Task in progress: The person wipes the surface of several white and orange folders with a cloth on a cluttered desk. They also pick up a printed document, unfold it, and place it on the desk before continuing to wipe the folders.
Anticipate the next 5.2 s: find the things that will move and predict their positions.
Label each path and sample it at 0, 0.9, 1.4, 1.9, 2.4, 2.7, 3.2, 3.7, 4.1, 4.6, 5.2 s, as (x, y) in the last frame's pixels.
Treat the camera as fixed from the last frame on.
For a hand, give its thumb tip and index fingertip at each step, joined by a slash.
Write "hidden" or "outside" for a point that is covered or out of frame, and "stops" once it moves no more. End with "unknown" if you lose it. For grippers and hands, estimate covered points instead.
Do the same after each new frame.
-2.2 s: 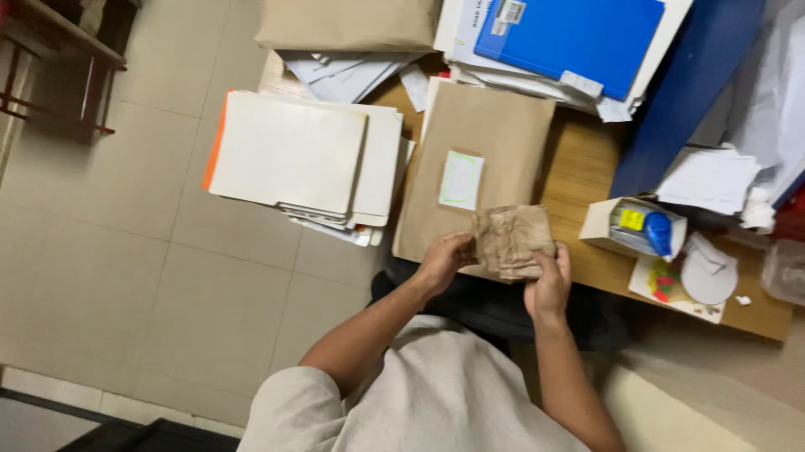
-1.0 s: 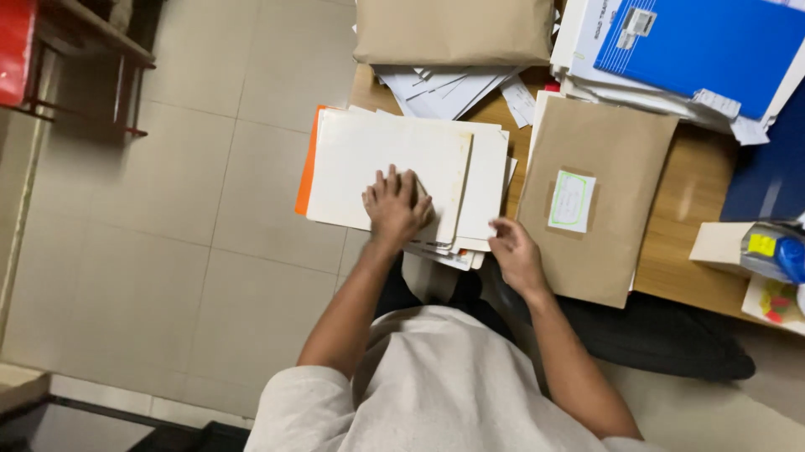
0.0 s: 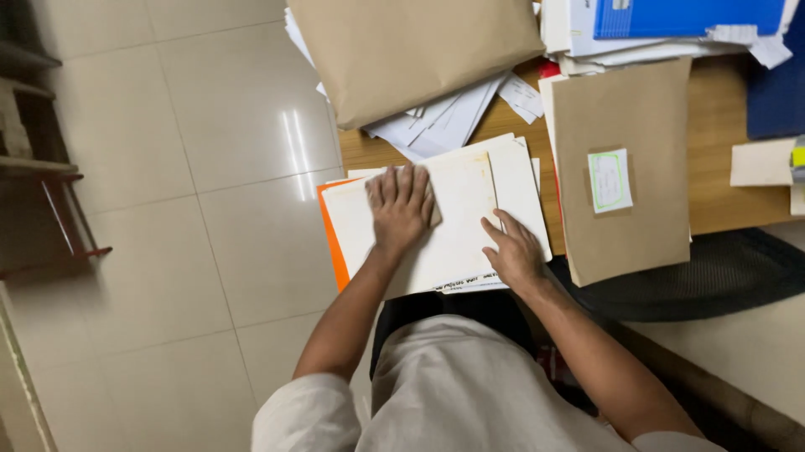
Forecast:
brown cloth: (407, 198) (373, 218) (394, 220) (431, 217) (417, 201) (415, 225) (427, 207) (414, 196) (404, 212) (420, 199) (490, 228)
left hand: (431, 197)/(421, 168) (396, 215)/(386, 189) (412, 219)/(407, 192) (447, 221)/(437, 189) (437, 207)/(416, 178) (443, 228)/(424, 197) (450, 208)/(428, 178) (432, 196)/(409, 171) (426, 211)/(405, 185) (440, 198)/(415, 172) (513, 241)/(510, 205)
right hand: (484, 250)/(483, 218) (470, 238)/(493, 210) (484, 208)/(496, 196) (492, 226)/(519, 170) (489, 248)/(490, 189) (491, 247)/(496, 187) (496, 249)/(501, 188) (494, 252)/(499, 190) (492, 254)/(496, 193) (494, 256)/(498, 193) (549, 171)/(542, 158)

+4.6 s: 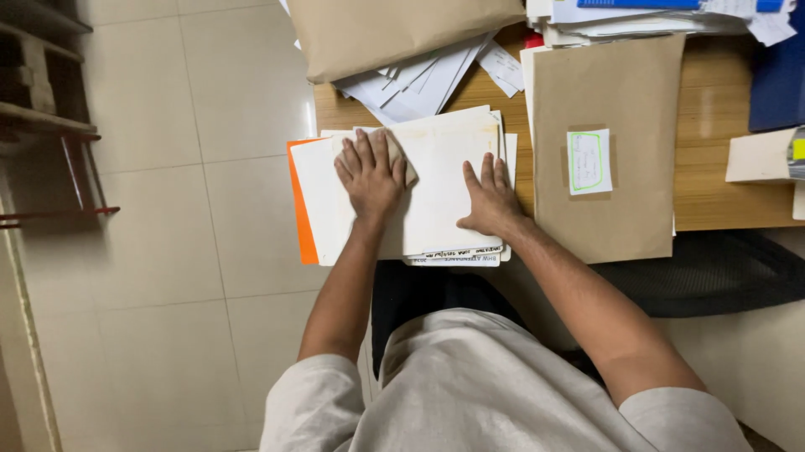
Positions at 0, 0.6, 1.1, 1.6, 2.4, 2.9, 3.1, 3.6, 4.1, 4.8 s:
brown cloth: (382, 159) (454, 196) (445, 216) (414, 213) (367, 187) (358, 170) (349, 162) (327, 152) (334, 179) (358, 182)
cream folder with labeled tab: (420, 186) (420, 186) (420, 186) (420, 186) (419, 193) (423, 187) (433, 173) (415, 141) (430, 186) (435, 188)
left hand: (402, 159)/(379, 131) (477, 211)/(477, 173) (466, 227)/(463, 192) (430, 232)/(418, 194) (368, 186)/(361, 168) (354, 166)/(342, 144) (344, 144)/(338, 131) (337, 150)/(337, 136) (345, 215)/(358, 201) (336, 153)/(372, 143)
right hand: (458, 228)/(467, 162) (522, 140)/(521, 130) (468, 168)/(505, 129) (465, 164)/(482, 104) (503, 169)/(495, 156) (499, 176)/(503, 159) (512, 155)/(514, 139) (530, 125)/(548, 112) (539, 200)/(523, 186) (502, 198)/(496, 183)

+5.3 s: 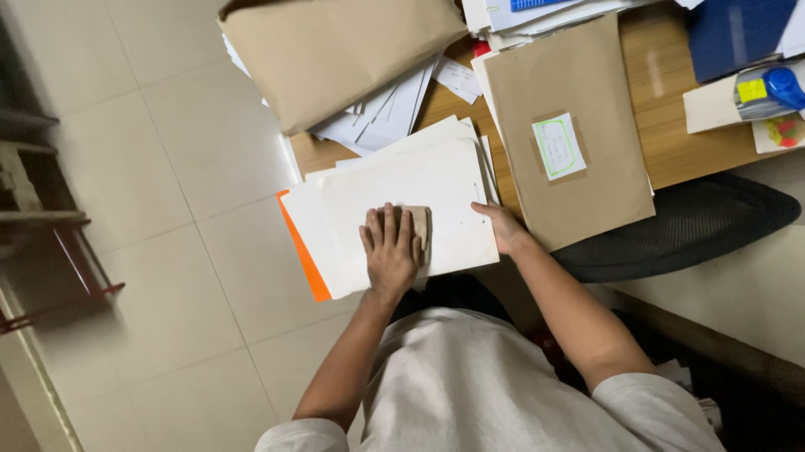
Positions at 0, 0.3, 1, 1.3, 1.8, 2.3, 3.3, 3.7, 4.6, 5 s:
brown cloth: (405, 234) (401, 187) (433, 165) (396, 173) (425, 221) (362, 248) (454, 209) (466, 151) (454, 220) (441, 227)
left hand: (419, 238)/(402, 211) (414, 187)/(395, 162) (461, 169)/(434, 141) (428, 175)/(409, 145) (446, 233)/(431, 203) (385, 246)/(362, 222) (465, 232)/(471, 203) (487, 163)/(483, 138) (462, 250)/(474, 221) (453, 249)/(461, 221)
right hand: (472, 204)/(459, 206) (477, 200)/(467, 197) (473, 200)/(466, 194) (477, 200)/(469, 193) (476, 194)/(469, 187) (470, 192)/(461, 184) (487, 181)/(462, 184) (481, 183)/(456, 191) (517, 177)/(469, 190) (514, 177)/(473, 190)

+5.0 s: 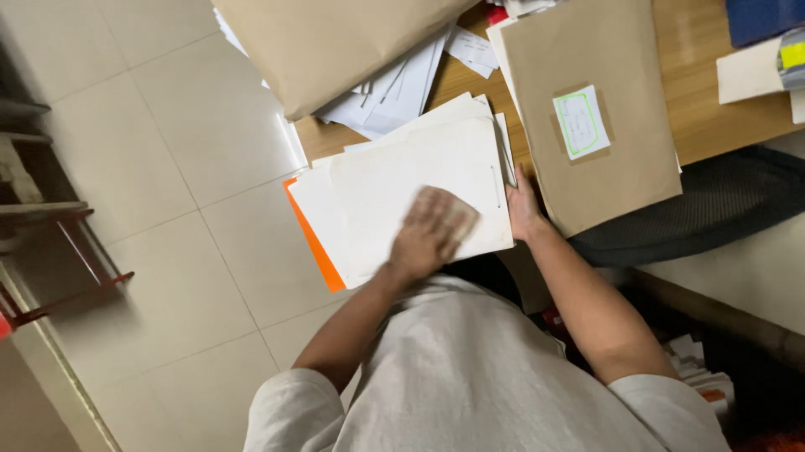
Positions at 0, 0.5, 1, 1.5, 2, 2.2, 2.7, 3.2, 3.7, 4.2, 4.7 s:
brown cloth: (447, 218) (407, 220) (479, 207) (468, 167) (393, 148) (436, 184) (449, 196) (357, 168) (330, 194) stops
cream folder with labeled tab: (420, 198) (425, 195) (426, 194) (437, 191) (439, 182) (428, 182) (422, 189) (486, 180) (623, 145) (629, 113) (653, 182)
left hand: (459, 241)/(467, 211) (426, 238)/(427, 210) (511, 243)/(516, 211) (506, 204)/(531, 187) (431, 179)/(428, 155) (482, 215)/(453, 172) (467, 213)/(456, 179) (385, 179)/(364, 151) (532, 163)/(519, 146) (550, 143)/(538, 135) (576, 184)/(573, 175)
right hand: (522, 163)/(478, 177) (495, 176)/(470, 185) (494, 165)/(473, 179) (525, 211)/(512, 163) (499, 184)/(491, 170) (487, 181)/(483, 169) (481, 190)/(477, 181) (553, 186)/(547, 173) (702, 141)/(693, 121) (678, 103)/(713, 69) (715, 196)/(758, 173)

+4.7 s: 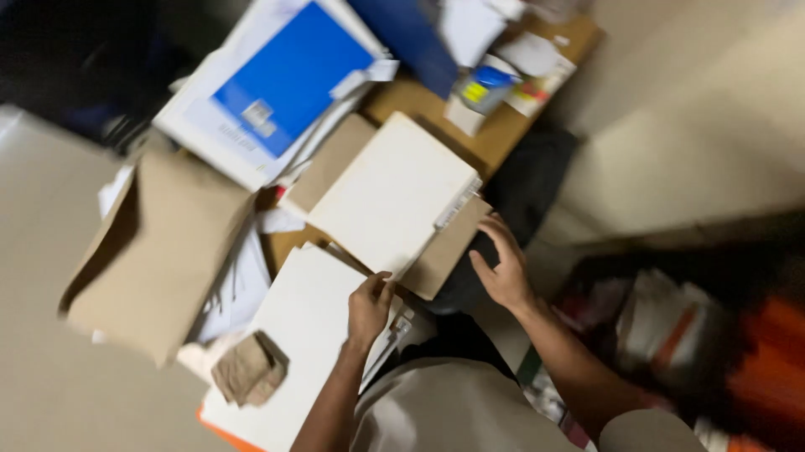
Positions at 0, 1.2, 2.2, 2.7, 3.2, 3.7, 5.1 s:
brown cloth: (249, 369) (249, 369) (249, 369) (249, 369) (279, 348) (331, 365) (327, 360)
long white folder: (299, 342) (299, 342) (299, 342) (299, 342) (299, 342) (299, 342) (361, 362)
left hand: (390, 283)/(388, 275) outside/(288, 444) outside outside/(359, 437) (287, 423)/(237, 407) (346, 430)/(315, 421) outside
right hand: (474, 248)/(484, 221) outside/(311, 447) outside outside/(412, 440) (402, 393)/(393, 367) (371, 344)/(366, 305) (401, 358)/(391, 320)

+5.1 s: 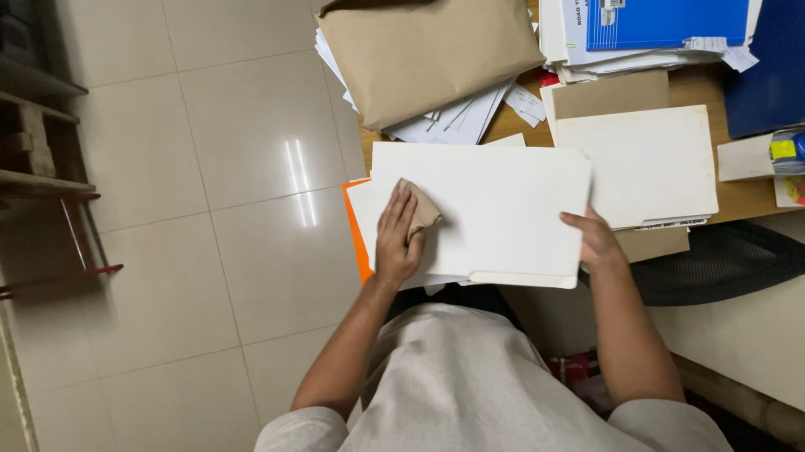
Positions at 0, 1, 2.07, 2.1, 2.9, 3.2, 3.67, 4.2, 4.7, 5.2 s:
brown cloth: (416, 208) (442, 176) (564, 160) (566, 161) (531, 179) (508, 182) (486, 206) (428, 199) (401, 170) (412, 161)
long white folder: (478, 213) (500, 189) (520, 193) (520, 193) (527, 194) (529, 193) (510, 195) (486, 193) (471, 192) (474, 192)
left hand: (416, 226)/(409, 192) (456, 184)/(414, 158) (560, 174)/(548, 146) (559, 173)/(548, 146) (527, 192)/(507, 165) (510, 194)/(492, 171) (492, 222)/(480, 194) (439, 206)/(420, 179) (418, 174)/(395, 149) (430, 158)/(404, 137)
right hand: (557, 213)/(557, 187) (529, 197)/(523, 189) (525, 202)/(518, 189) (524, 202)/(517, 189) (544, 188)/(514, 190) (550, 183)/(516, 188) (537, 187)/(510, 192) (525, 192)/(518, 189) stops

